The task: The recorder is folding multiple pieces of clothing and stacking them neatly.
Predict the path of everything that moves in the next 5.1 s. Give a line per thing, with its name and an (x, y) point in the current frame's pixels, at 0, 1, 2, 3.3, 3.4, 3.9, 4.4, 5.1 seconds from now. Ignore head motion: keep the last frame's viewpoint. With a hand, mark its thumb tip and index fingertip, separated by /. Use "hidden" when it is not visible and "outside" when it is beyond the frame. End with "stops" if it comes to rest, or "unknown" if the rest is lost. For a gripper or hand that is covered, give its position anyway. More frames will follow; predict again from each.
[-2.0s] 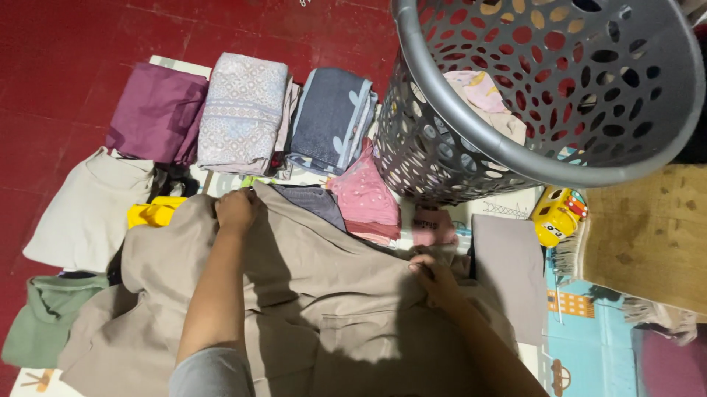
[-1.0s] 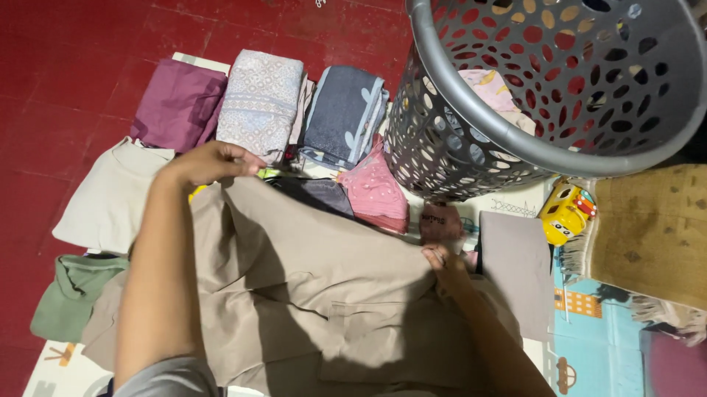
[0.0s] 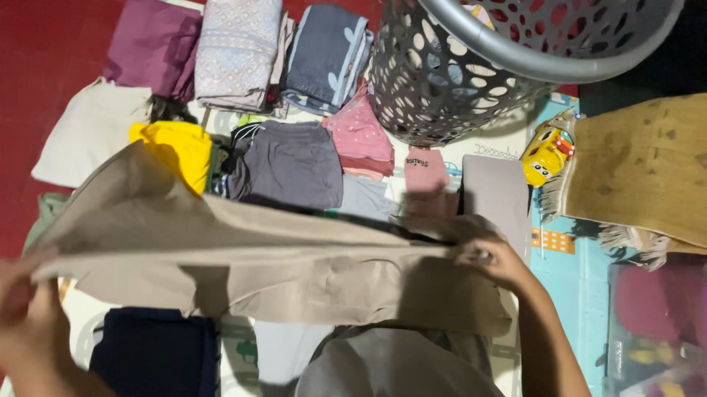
beige buttoned garment: (282, 259) (291, 293) (292, 293) (287, 271) (292, 274) (281, 276) (283, 286) (273, 274)
left hand: (57, 277)/(58, 269) outside outside (220, 302)/(246, 289) (212, 298)/(234, 276) (188, 314)/(216, 273) (164, 341)/(199, 280) (139, 290)/(139, 278)
right hand: (462, 264)/(461, 255) (382, 338)/(376, 288) (316, 356)/(287, 326) (284, 249)/(294, 218) (273, 239)/(288, 213) (251, 252)/(255, 247) (295, 257)/(279, 249) (259, 246)/(243, 234)

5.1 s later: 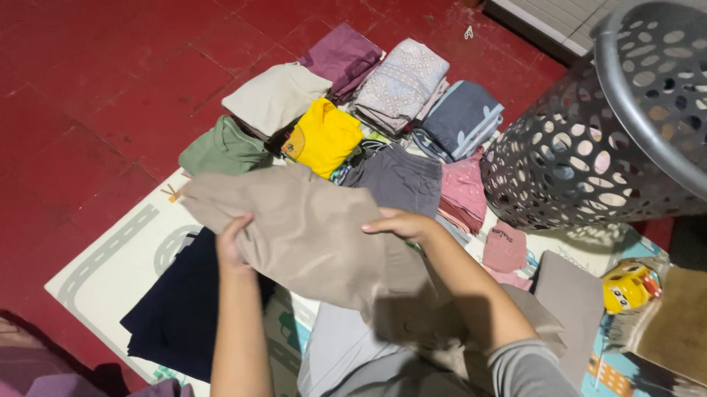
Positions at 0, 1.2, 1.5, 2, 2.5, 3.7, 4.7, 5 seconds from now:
beige buttoned garment: (353, 259) (344, 269) (366, 273) (351, 258) (379, 276) (412, 281) (458, 321) (410, 267)
left hand: (248, 219)/(250, 210) (253, 230)/(235, 209) (284, 223)/(266, 200) (447, 261)/(432, 261) (497, 289)/(494, 287) (539, 313)/(530, 300) (610, 318)/(623, 310) (637, 325)/(653, 324)
right hand: (365, 227)/(350, 215) (353, 222)/(363, 208) (496, 265)/(503, 258) (540, 321)/(532, 310) (552, 340)/(552, 326) (580, 391)/(575, 368) outside/(539, 395) outside

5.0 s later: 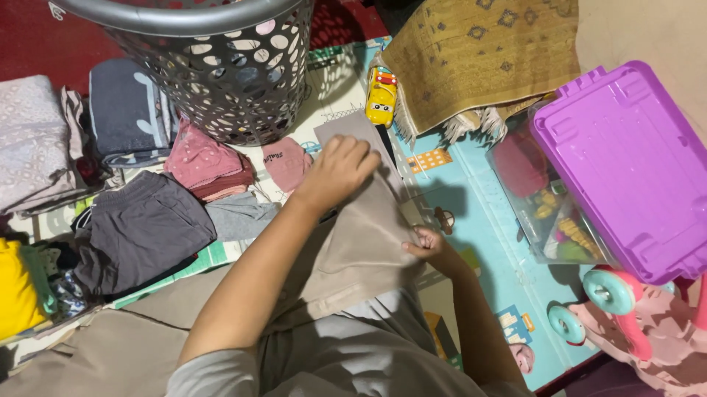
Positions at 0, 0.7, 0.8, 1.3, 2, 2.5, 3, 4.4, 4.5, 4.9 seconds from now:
beige buttoned garment: (193, 314) (186, 330) (189, 329) (203, 321) (180, 340) (199, 343) (187, 341) (181, 341) stops
left hand: (361, 168)/(365, 158) (262, 312)/(272, 284) (280, 273)/(282, 254) (334, 214)/(324, 217) (294, 296)/(267, 268) outside outside outside outside outside
right hand: (405, 246)/(407, 246) (386, 255)/(394, 245) (365, 248)/(372, 229) (349, 268)/(360, 230) (328, 296)/(318, 258) (314, 320)/(298, 276) outside/(172, 392) stops

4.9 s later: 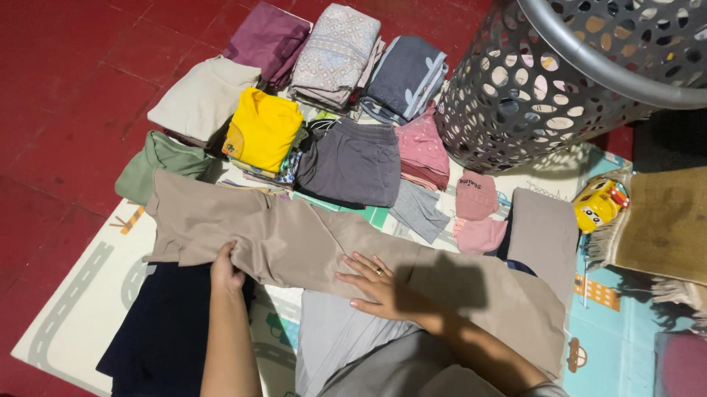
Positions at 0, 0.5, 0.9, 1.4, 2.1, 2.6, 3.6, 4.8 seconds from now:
beige buttoned garment: (337, 248) (347, 249) (419, 279) (423, 281) (423, 271) (459, 282) (475, 286) (448, 290)
left hand: (236, 238)/(242, 239) (271, 221)/(263, 212) (374, 299)/(381, 292) (386, 316)/(397, 294) (315, 237)/(297, 229) (399, 254)/(390, 247) (396, 279)/(399, 258) (347, 286)/(359, 261)
right hand: (354, 304)/(338, 276) (389, 250)/(370, 233) (433, 240)/(403, 236) (467, 262)/(426, 248) (409, 275)/(410, 255) (514, 309)/(502, 302) (560, 314)/(552, 304) (558, 347)/(557, 329)

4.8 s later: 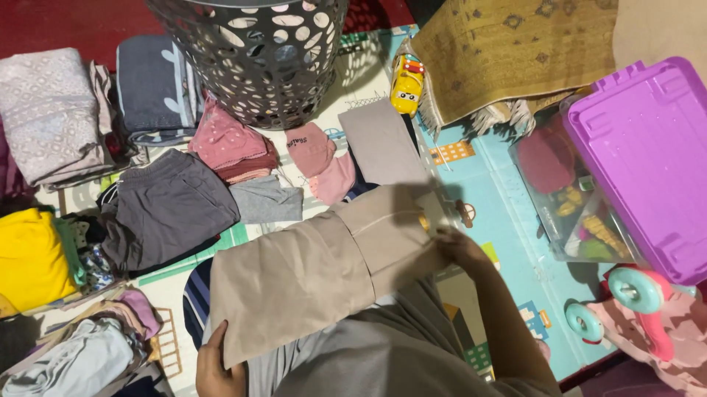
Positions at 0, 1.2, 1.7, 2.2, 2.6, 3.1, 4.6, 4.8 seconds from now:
beige buttoned garment: (329, 270) (303, 283) (308, 287) (309, 284) (308, 294) (309, 304) (237, 336) (236, 335)
left hand: (231, 352)/(223, 323) (229, 338)/(200, 309) (247, 303)/(214, 283) (211, 326)/(177, 314) (294, 286)/(265, 263) (312, 294)/(298, 266) (192, 359)/(166, 340) (207, 359)/(189, 337)
right hand: (444, 238)/(437, 222) (362, 236)/(362, 206) (394, 229)/(383, 214) (399, 225)/(404, 210) (402, 243)/(401, 241) (391, 240)/(383, 224) (266, 378)/(226, 366) outside/(229, 381)

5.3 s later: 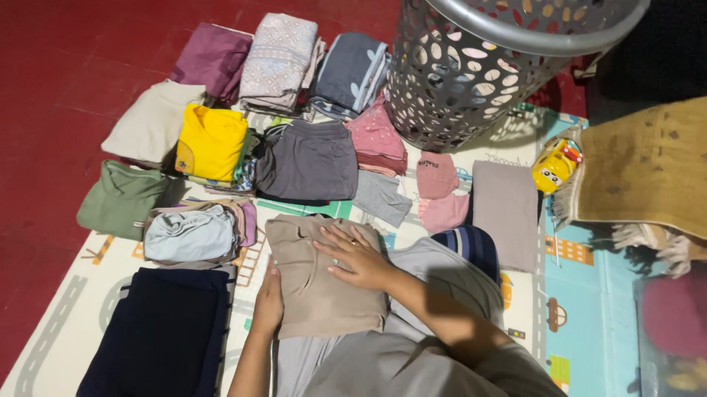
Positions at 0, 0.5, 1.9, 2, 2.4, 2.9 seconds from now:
beige buttoned garment: (326, 276) (328, 276) (330, 284) (325, 285) (314, 274) (318, 292)
left hand: (275, 270)/(270, 256) (328, 259)/(312, 231) (291, 276)/(286, 279) (287, 279)/(283, 275) (259, 259)/(251, 255) (295, 243)/(290, 232)
right hand: (329, 271)/(314, 244) (333, 272)/(316, 243) (365, 230)/(358, 231) (365, 232)/(357, 231) (374, 249)/(368, 229) (362, 283)/(361, 278)

